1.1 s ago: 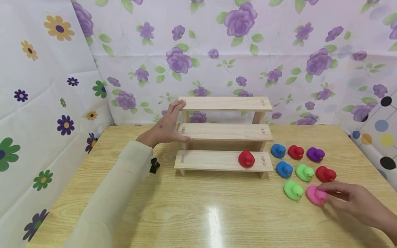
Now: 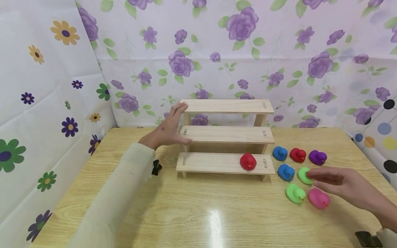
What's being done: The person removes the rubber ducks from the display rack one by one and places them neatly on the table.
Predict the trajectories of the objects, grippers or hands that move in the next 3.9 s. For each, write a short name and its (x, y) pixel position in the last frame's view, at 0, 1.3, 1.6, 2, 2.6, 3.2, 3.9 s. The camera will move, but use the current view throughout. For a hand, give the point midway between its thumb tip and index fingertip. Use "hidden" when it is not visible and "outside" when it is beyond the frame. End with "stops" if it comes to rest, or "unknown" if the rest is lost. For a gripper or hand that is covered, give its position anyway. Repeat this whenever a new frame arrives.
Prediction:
red rubber duck: (248, 162) (248, 162) (248, 162) (248, 162) (266, 161) (299, 164) (339, 180)
right hand: (306, 177) (251, 156) (248, 159) (245, 160) (263, 158) (298, 161) (336, 176)

